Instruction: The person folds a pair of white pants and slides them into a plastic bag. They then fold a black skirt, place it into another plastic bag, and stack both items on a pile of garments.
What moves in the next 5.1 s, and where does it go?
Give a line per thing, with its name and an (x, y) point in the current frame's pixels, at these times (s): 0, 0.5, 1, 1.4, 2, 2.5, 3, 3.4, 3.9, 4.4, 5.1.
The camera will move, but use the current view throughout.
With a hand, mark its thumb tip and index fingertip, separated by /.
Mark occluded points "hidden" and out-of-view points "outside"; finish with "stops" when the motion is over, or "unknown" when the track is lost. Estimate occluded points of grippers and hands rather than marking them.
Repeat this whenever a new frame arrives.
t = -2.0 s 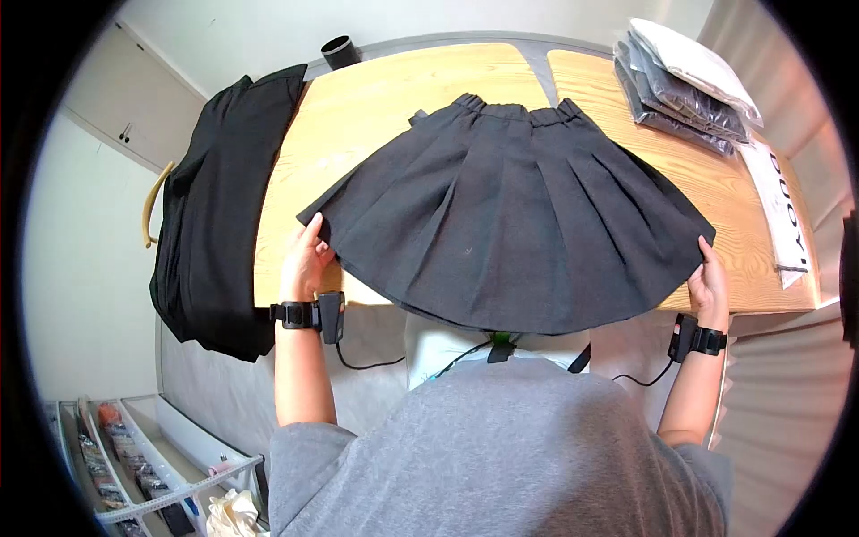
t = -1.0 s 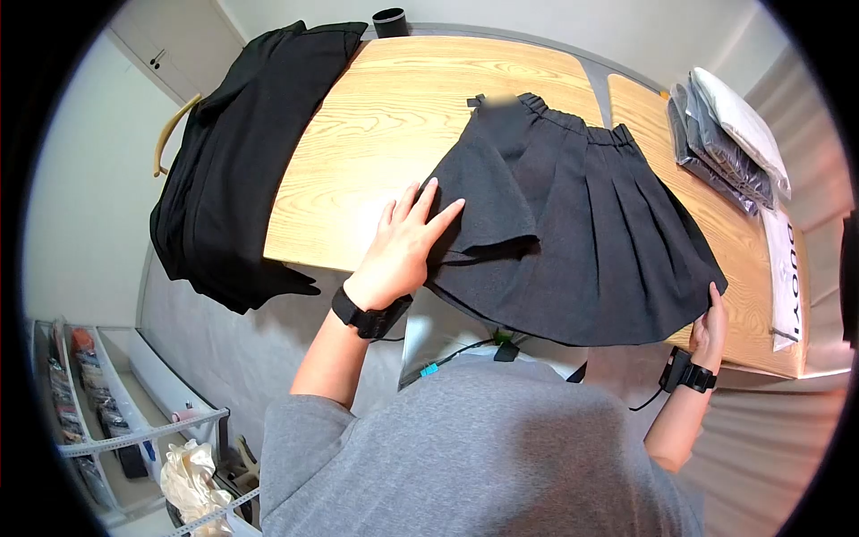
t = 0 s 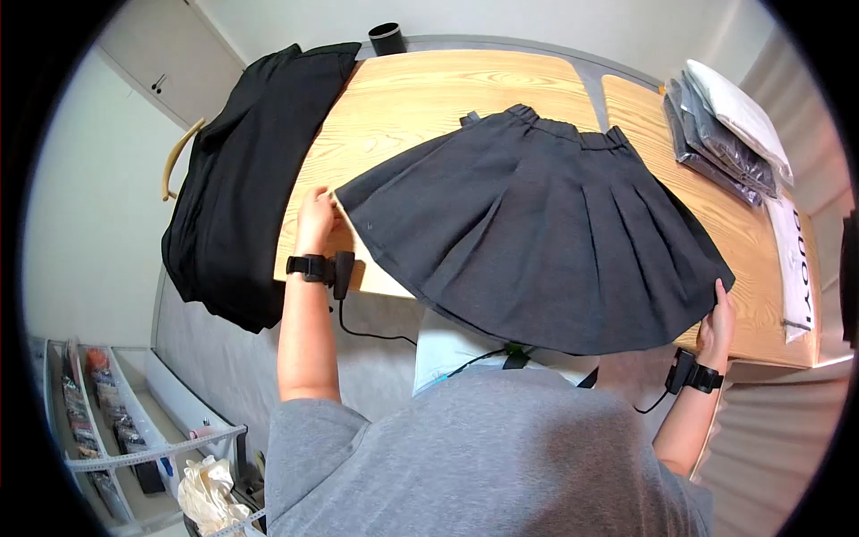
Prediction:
black pleated skirt: (541, 226) (550, 232) (548, 231) (565, 235) (583, 241) (564, 235) (552, 234) (549, 238) (551, 257) (554, 251) (558, 244)
left hand: (331, 192)/(332, 185) (339, 174)/(358, 179) (351, 178)/(370, 181) (475, 127)/(468, 120) (579, 216)/(592, 188) (551, 259)/(571, 225) (531, 217)/(529, 204) (529, 263)/(544, 231) (437, 306)/(502, 267) (466, 280)/(536, 272) (513, 204)/(506, 217)
right hand: (719, 276)/(711, 269) (730, 280)/(718, 269) (728, 282)/(717, 271) (728, 282)/(719, 271) (729, 282)/(720, 270) (672, 204)/(667, 180) (576, 212)/(564, 182) (583, 256)/(569, 218) (645, 332)/(619, 288) (625, 319)/(594, 293) (640, 214)/(623, 226)

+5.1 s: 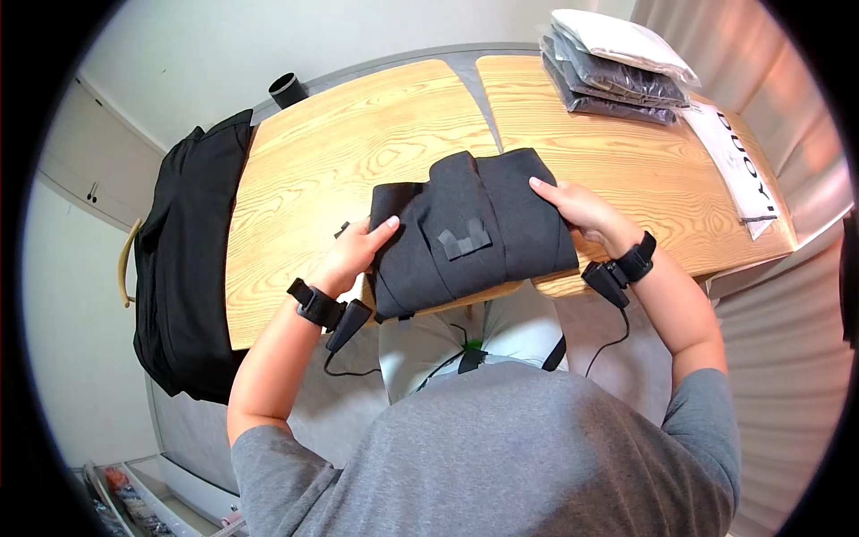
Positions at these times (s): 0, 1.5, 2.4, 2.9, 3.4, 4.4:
black pleated skirt: (470, 235) (453, 231) (469, 204) stops
clear DUOYI zip bag: (733, 164) (733, 164) (733, 164) (737, 162) (740, 164) (585, 229)
left hand: (398, 216)/(401, 230) (426, 303)/(424, 245) (463, 302)/(436, 232) (466, 294)/(453, 235) (464, 295)/(446, 235) (484, 229)/(498, 208)
right hand: (530, 178)/(523, 195) (487, 234)/(482, 194) (740, 217)/(740, 215) (748, 209)/(746, 209) (764, 207)/(761, 209) (518, 339)/(528, 327)

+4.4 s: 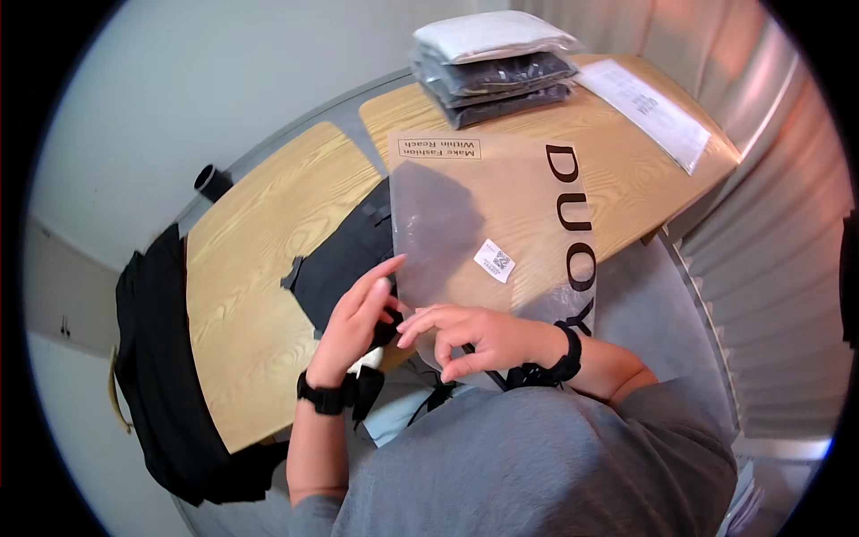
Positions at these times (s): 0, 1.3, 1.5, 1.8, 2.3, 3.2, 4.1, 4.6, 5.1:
black pleated skirt: (369, 255) (369, 255) (386, 256) (387, 255) (460, 235) (486, 250) (511, 252) stops
clear DUOYI zip bag: (494, 242) (320, 289) (318, 289) (319, 286) (317, 282) (313, 267) stops
left hand: (386, 283)/(397, 256) (264, 349)/(257, 327) (256, 350)/(253, 329) (257, 348)/(254, 328) (265, 344)/(255, 323) (360, 349)/(350, 334) (398, 321)/(383, 288) (399, 320)/(382, 286) (392, 327)/(365, 301)
right hand: (444, 377)/(454, 361) (414, 247)/(421, 255) (402, 243)/(402, 238) (397, 234)/(385, 233) (469, 202)/(458, 201) (514, 214)/(506, 207) (547, 224)/(530, 217) stops

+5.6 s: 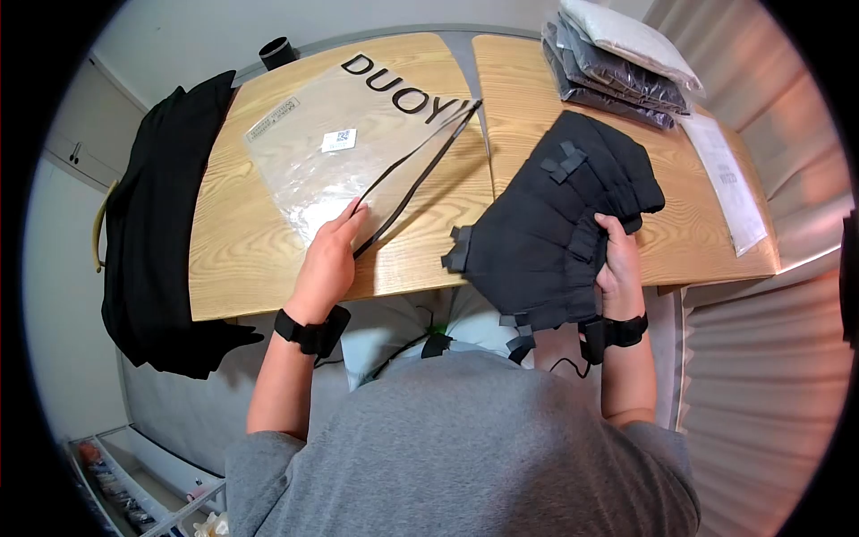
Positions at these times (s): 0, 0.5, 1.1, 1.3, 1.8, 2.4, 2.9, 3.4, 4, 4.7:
black pleated skirt: (553, 222) (423, 239) (417, 253) (409, 251) (411, 207) (399, 173) (367, 164) (347, 143) (325, 142) (330, 144)
clear DUOYI zip bag: (356, 150) (326, 142) (349, 123) (345, 130) (363, 142) (377, 155) (370, 158) (350, 169) stops
left hand: (346, 241)/(363, 208) (325, 234)/(344, 184) (329, 217)/(355, 161) (334, 232)/(361, 183) (331, 270)/(365, 230) (374, 289)/(419, 245) (369, 299)/(418, 260) (347, 319)/(401, 288) (337, 305)/(374, 264) (346, 303)/(384, 264)
right hand: (597, 211)/(589, 196) (461, 226)/(450, 206) (435, 222)/(416, 214) (428, 208)/(412, 208) (435, 162)/(428, 170) (443, 140)/(443, 151) (389, 140)/(383, 148) (337, 168)/(350, 160) (355, 149)/(356, 147) (378, 129)/(379, 109)

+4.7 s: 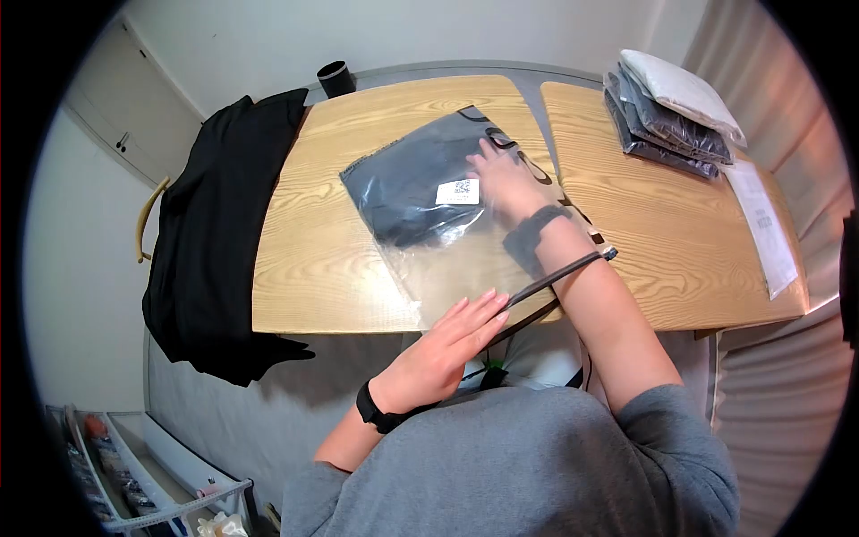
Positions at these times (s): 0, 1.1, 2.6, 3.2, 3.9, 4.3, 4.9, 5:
black pleated skirt: (423, 181) (424, 187) (444, 207) (441, 181) (409, 254) stops
clear DUOYI zip bag: (470, 219) (459, 242) (421, 109) (423, 90) (436, 175) (484, 241) (474, 237) (474, 236)
left hand: (459, 342)/(507, 311) (403, 377)/(457, 359) (300, 178)/(331, 179) (285, 126)/(313, 137) (344, 96)/(341, 119) (454, 100)/(452, 65) (399, 352)/(379, 276) (402, 349)/(378, 276)
right hand: (472, 173)/(472, 153) (486, 353)/(467, 335) (553, 125)/(538, 128) (573, 95)/(553, 105) (535, 233)/(518, 240) (580, 364)/(561, 359) (573, 202)/(575, 204) (577, 202)/(580, 204)

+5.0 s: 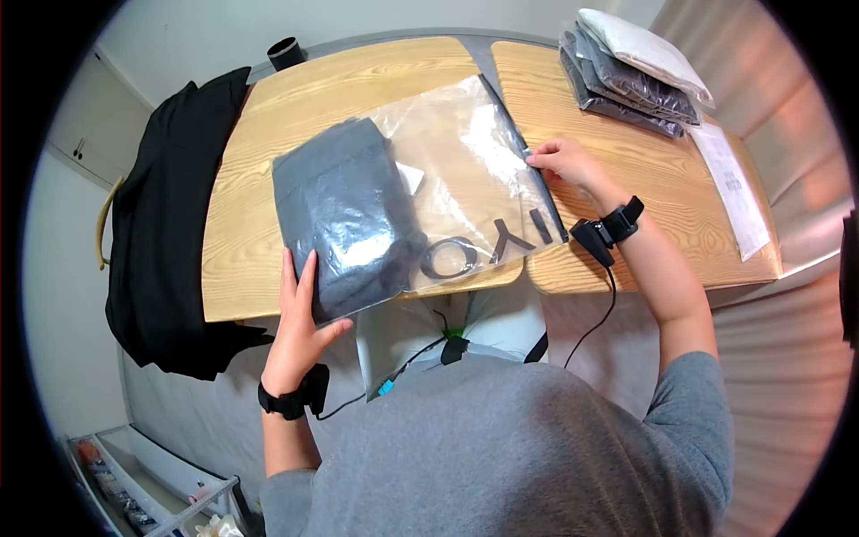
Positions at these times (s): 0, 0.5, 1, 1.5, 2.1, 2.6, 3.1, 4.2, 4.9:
black pleated skirt: (345, 217) (340, 209) (331, 218) (310, 227) (307, 239) (309, 245) (315, 262) (412, 223) (413, 168)
clear DUOYI zip bag: (416, 199) (420, 199) (411, 214) (393, 219) (385, 231) (388, 237) (406, 244) (458, 191) (413, 67)
left hand: (347, 325)/(314, 249) (322, 298)/(303, 234) (285, 277)/(267, 237) (302, 305)/(276, 243) (252, 290)/(270, 247) (243, 283)/(267, 247) (304, 292)/(289, 251) (335, 127)/(338, 120) (295, 163)/(303, 137)
right hand: (527, 158)/(531, 161) (550, 158)/(563, 172) (519, 242)/(462, 233) (392, 264)/(339, 231) (372, 301)/(325, 289) (386, 292)/(344, 311) (452, 290)/(441, 296) (569, 222)/(558, 220) (574, 91)/(563, 80)

